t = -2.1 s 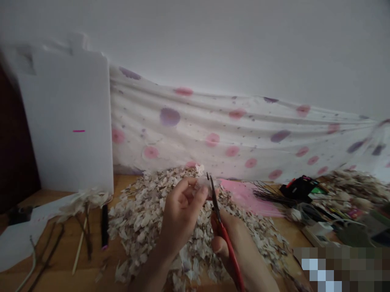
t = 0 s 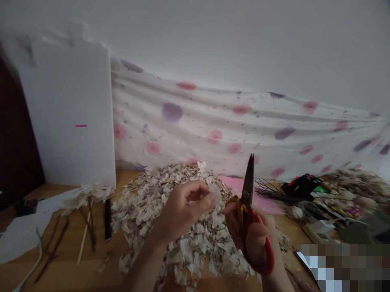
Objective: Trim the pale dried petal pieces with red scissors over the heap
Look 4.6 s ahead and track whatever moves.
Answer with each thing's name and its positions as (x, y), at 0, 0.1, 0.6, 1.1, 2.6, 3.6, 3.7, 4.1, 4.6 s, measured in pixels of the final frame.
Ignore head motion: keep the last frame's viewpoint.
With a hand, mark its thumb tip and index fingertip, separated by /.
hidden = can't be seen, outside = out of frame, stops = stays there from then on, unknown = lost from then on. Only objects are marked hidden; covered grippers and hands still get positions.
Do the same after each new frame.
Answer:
red and yellow handled scissors: (247, 211) (245, 211) (231, 219) (224, 222) (231, 219) (224, 221) (225, 221) (244, 221) (250, 215)
pale dried petal piece: (214, 195) (220, 200) (210, 193) (210, 196) (209, 196) (208, 198) (208, 198) (209, 200) (219, 202)
left hand: (216, 194)/(214, 200) (220, 196)/(222, 204) (207, 190)/(206, 203) (208, 191)/(204, 205) (210, 193)/(202, 203) (210, 198)/(199, 205) (209, 198)/(198, 205) (211, 196)/(201, 205) (216, 196)/(218, 206)
right hand: (253, 225)/(224, 215) (240, 213)/(224, 217) (235, 250)/(210, 210) (229, 258)/(218, 233) (233, 254)/(215, 225) (223, 251)/(223, 235) (210, 241)/(225, 235) (223, 224)/(235, 234) (221, 206)/(222, 216)

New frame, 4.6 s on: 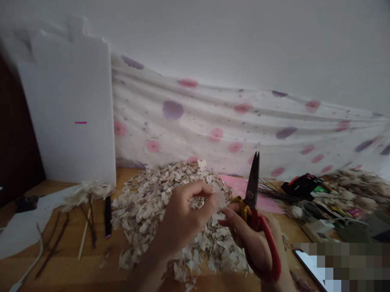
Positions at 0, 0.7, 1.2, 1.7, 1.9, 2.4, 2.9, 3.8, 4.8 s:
red and yellow handled scissors: (251, 213) (255, 212) (247, 208) (222, 218) (224, 221) (225, 220) (224, 219) (227, 220) (228, 221)
pale dried petal piece: (219, 200) (224, 209) (230, 198) (206, 173) (210, 176) (215, 179) (215, 177) (215, 177) (209, 175)
left hand: (217, 194)/(219, 204) (217, 188)/(226, 196) (224, 200)/(217, 205) (202, 174)/(200, 179) (207, 177)/(207, 181) (213, 178)/(212, 186) (212, 176)/(210, 185) (214, 178)/(212, 189) (208, 176)/(208, 184)
right hand: (221, 205)/(223, 214) (228, 208)/(226, 221) (258, 203)/(228, 222) (215, 246)/(206, 215) (213, 252)/(210, 204) (239, 266)/(206, 210) (246, 265)/(214, 232) (241, 252)/(218, 235) (217, 246)/(221, 232)

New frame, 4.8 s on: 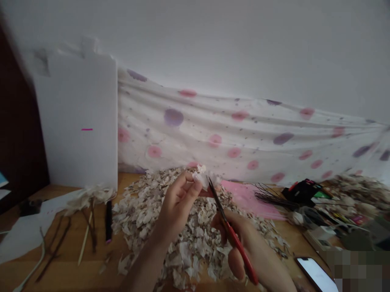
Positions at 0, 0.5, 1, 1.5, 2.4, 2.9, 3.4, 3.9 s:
red and yellow handled scissors: (225, 224) (224, 225) (227, 226) (227, 229) (226, 229) (228, 229) (245, 205) (227, 222)
pale dried petal piece: (206, 178) (211, 185) (213, 189) (210, 191) (210, 199) (211, 200) (204, 188) (209, 186)
left hand: (205, 180)/(205, 187) (209, 186)/(208, 196) (212, 189)/(209, 200) (208, 192)/(206, 201) (210, 201)/(212, 209) (212, 203)/(214, 210) (206, 188)/(207, 196) (209, 185)/(209, 194)
right hand: (215, 249)/(218, 235) (211, 253)/(213, 229) (235, 260)/(221, 240) (226, 255)/(229, 245) (211, 248)/(207, 228) (212, 231)/(217, 243) (276, 192)/(234, 215) (230, 249)/(219, 238)

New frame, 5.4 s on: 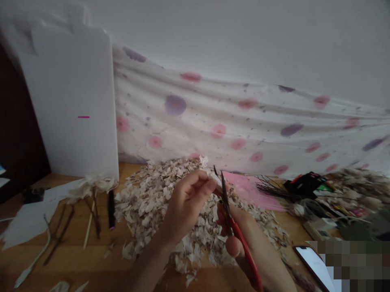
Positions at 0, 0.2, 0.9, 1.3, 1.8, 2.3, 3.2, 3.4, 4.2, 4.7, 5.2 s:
red and yellow handled scissors: (229, 217) (229, 216) (252, 205) (279, 208) (287, 215) (284, 217) hidden hidden (231, 225) (233, 224) (246, 212)
pale dried petal piece: (214, 179) (213, 179) (214, 180) (223, 190) (229, 195) (228, 197) (212, 178) (216, 185) (212, 190) (213, 193) (216, 192)
left hand: (218, 179)/(217, 189) (216, 178)/(217, 189) (215, 178)/(222, 188) (223, 186)/(225, 197) (230, 195)/(231, 202) (229, 193)/(228, 199) (211, 177)/(209, 184) (216, 183)/(215, 188) (215, 190)/(212, 195) (214, 190)/(213, 196) (215, 187)/(218, 197)
right hand: (236, 250)/(226, 232) (235, 245)/(227, 231) (265, 224)/(228, 211) (241, 198)/(244, 206) (237, 202)/(255, 212) (232, 204)/(251, 213) unknown

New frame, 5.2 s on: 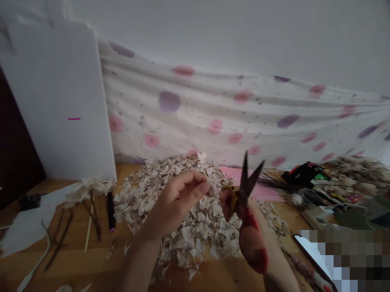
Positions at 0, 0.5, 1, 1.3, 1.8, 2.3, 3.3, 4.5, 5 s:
red and yellow handled scissors: (244, 207) (229, 211) (228, 212) (235, 213) (259, 205) (254, 199) (262, 202) (224, 213) (224, 212)
pale dried petal piece: (212, 188) (214, 184) (211, 183) (211, 180) (225, 193) (228, 194) (216, 189) (213, 191) (212, 191)
left hand: (211, 183)/(214, 193) (212, 177)/(213, 185) (210, 175)/(210, 185) (208, 174)/(210, 184) (223, 185)/(224, 195) (227, 197)/(234, 185) (212, 182)/(212, 188) (215, 184)/(212, 190) (215, 185)/(211, 191)
right hand: (252, 236)/(224, 207) (227, 236)/(220, 217) (223, 237)/(227, 222) (224, 226)/(233, 225) (229, 199)/(230, 211) (232, 197)/(235, 213) (237, 197)/(238, 202) (222, 235)/(203, 200) (217, 231)/(205, 205)

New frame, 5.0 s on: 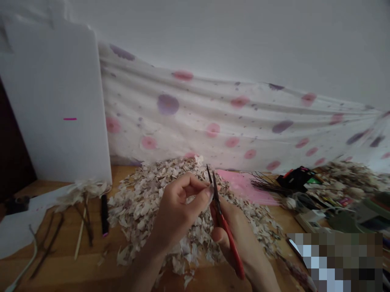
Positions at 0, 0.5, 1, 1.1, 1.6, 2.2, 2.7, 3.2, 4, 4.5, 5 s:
red and yellow handled scissors: (221, 216) (220, 215) (221, 216) (219, 215) (220, 215) (244, 208) (246, 207) (246, 205) (241, 206) (238, 207) (236, 204)
pale dried petal piece: (210, 194) (208, 190) (208, 188) (208, 188) (208, 189) (220, 193) (223, 197) (225, 198) (219, 199) (216, 198) (217, 192)
left hand: (212, 188)/(208, 194) (210, 187)/(207, 192) (210, 185)/(207, 190) (210, 185)/(208, 190) (210, 186)/(206, 190) (218, 192)/(217, 199) (221, 194)/(219, 201) (222, 192)/(224, 198) (219, 193)/(225, 202) (216, 189)/(220, 199) (215, 188)/(218, 196)
right hand: (214, 235)/(202, 208) (210, 238)/(220, 222) (230, 250)/(208, 216) (227, 255)/(206, 211) (212, 243)/(216, 219) (224, 201)/(225, 220) (219, 202)/(233, 231) (220, 199)/(237, 228) (214, 204)/(225, 217) (214, 204)/(220, 219) (217, 198)/(224, 221)

